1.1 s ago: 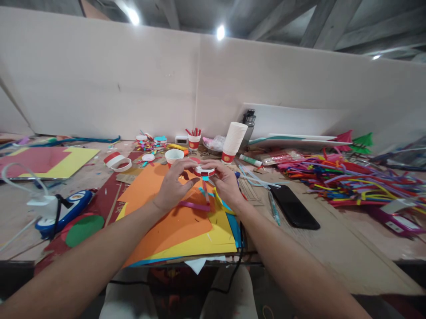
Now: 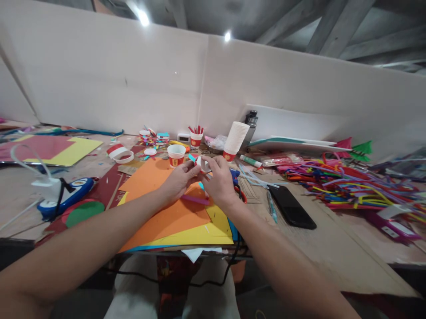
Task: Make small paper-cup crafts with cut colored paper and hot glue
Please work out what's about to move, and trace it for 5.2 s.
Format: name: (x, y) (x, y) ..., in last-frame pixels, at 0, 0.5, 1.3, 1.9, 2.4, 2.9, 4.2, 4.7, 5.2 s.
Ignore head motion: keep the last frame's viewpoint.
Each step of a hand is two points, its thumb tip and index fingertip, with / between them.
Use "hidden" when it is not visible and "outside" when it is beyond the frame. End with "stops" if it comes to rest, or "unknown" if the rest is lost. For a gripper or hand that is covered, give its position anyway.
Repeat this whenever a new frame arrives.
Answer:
white paper-cup base with teal paper tabs: (200, 164) (193, 162) (194, 166) (187, 166) (179, 161) (180, 173) (185, 179) stops
left hand: (202, 165)/(204, 164) (186, 149)/(195, 159) (187, 151)/(198, 163) (189, 163)/(196, 161) (182, 157)/(185, 156) (187, 168)/(184, 171) (185, 159)/(185, 164) (191, 163)/(191, 169) (190, 161)/(189, 166)
right hand: (201, 172)/(200, 158) (203, 168)/(199, 158) (200, 172)/(200, 176) (209, 164)/(206, 163) (214, 164)/(210, 162) (211, 167)/(208, 167) (210, 139)/(210, 142) (206, 128)/(205, 128) (204, 128)/(203, 128)

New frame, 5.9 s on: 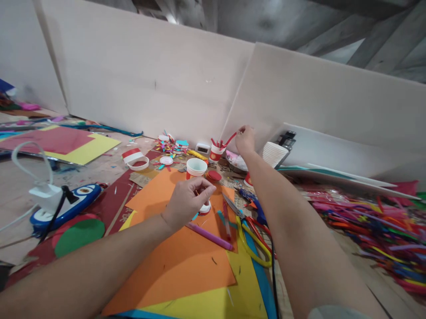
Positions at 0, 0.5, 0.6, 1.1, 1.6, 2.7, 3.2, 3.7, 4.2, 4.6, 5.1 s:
long red paper strip: (230, 140) (230, 135) (231, 135) (234, 135) (240, 127) (208, 192) (208, 214) (220, 205) (221, 224) (221, 225) (212, 196)
left hand: (215, 188)/(212, 195) (215, 187)/(212, 193) (215, 187)/(212, 193) (214, 186)/(211, 192) (207, 177)/(205, 178) (222, 190)/(220, 200) (233, 209)/(222, 221) (233, 211)/(227, 220) (227, 199)/(232, 219) (233, 220)/(227, 220) (221, 195)/(217, 197)

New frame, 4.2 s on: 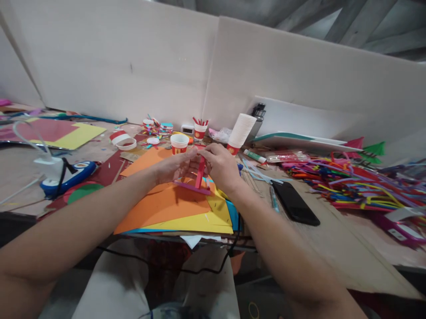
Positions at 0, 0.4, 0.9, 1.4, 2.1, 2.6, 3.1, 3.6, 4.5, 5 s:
long red paper strip: (200, 174) (199, 175) (191, 155) (185, 149) (184, 142) (187, 139) (213, 113) (209, 113) hidden hidden
left hand: (199, 149)/(206, 168) (205, 165)/(203, 170) (197, 152)/(196, 156) (192, 146)/(190, 151) (182, 132)/(181, 135) (187, 138)/(186, 144) (193, 146)/(190, 154) (195, 145)/(190, 156) (190, 142)/(186, 151) (192, 148)/(198, 156)
right hand: (204, 156)/(196, 154) (205, 155)/(197, 153) (213, 149)/(209, 142) (216, 152)/(211, 153) (193, 141)/(189, 136) (192, 138)/(187, 141) (214, 108)/(213, 109) (208, 112)/(207, 112) (210, 147)/(207, 148) (200, 138)/(202, 141)

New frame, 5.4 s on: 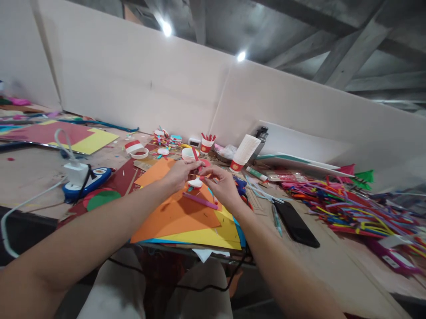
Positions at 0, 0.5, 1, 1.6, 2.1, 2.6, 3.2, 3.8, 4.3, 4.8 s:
short red paper strip: (196, 159) (207, 168) (214, 174) (213, 177) (214, 175) (213, 174) (213, 174) (217, 171) (214, 164) (202, 168)
left hand: (205, 162)/(203, 165) (211, 171)/(209, 177) (219, 178)/(215, 183) (217, 185)/(213, 188) (217, 181)/(214, 188) (217, 179)/(210, 188) (216, 181)/(212, 186) (213, 178)/(212, 182) (207, 164)/(204, 168) (199, 154)/(199, 156)
right hand: (201, 177)/(201, 176) (209, 172)/(208, 172) (211, 172)/(213, 174) (214, 168)/(218, 170) (215, 169)/(220, 169) (215, 168)/(218, 163) (215, 169)/(216, 169) (227, 163)/(226, 165) (226, 163)/(225, 163) (205, 178)/(207, 183)

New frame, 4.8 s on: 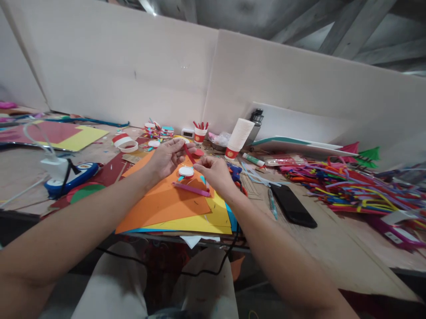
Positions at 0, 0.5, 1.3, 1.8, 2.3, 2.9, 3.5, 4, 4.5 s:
short red paper strip: (190, 155) (191, 157) (196, 154) (197, 157) (185, 146) (198, 155) (201, 161) (180, 145) (180, 145)
left hand: (185, 141)/(185, 142) (184, 140)/(185, 142) (202, 159)/(200, 148) (196, 155)/(194, 155) (186, 147)/(186, 147) (195, 152)/(193, 154) (205, 162)/(203, 165) (182, 140)/(181, 141) (182, 143)/(182, 144)
right hand: (193, 165)/(196, 170) (193, 165)/(195, 169) (198, 154)/(198, 157) (203, 158)/(200, 158) (203, 166)/(201, 169) (200, 156)/(197, 156) (201, 159)/(202, 161) (227, 180)/(226, 179) unknown

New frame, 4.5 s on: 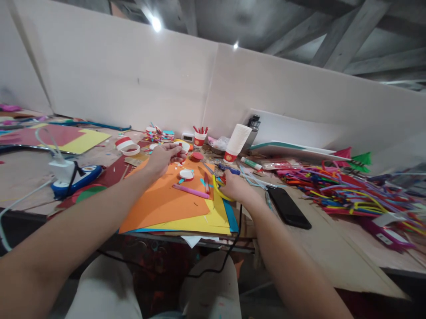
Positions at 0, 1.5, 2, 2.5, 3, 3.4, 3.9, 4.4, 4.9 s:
short red paper strip: (182, 149) (186, 152) (187, 153) (188, 152) (188, 152) (187, 152) (188, 156) (183, 163) (182, 166)
left hand: (183, 147)/(183, 148) (187, 147)/(189, 151) (189, 148)/(191, 152) (192, 154)/(191, 158) (192, 153)/(190, 158) (191, 154)/(190, 158) (191, 155)/(189, 159) (191, 151)/(189, 153) (192, 153)/(191, 155)

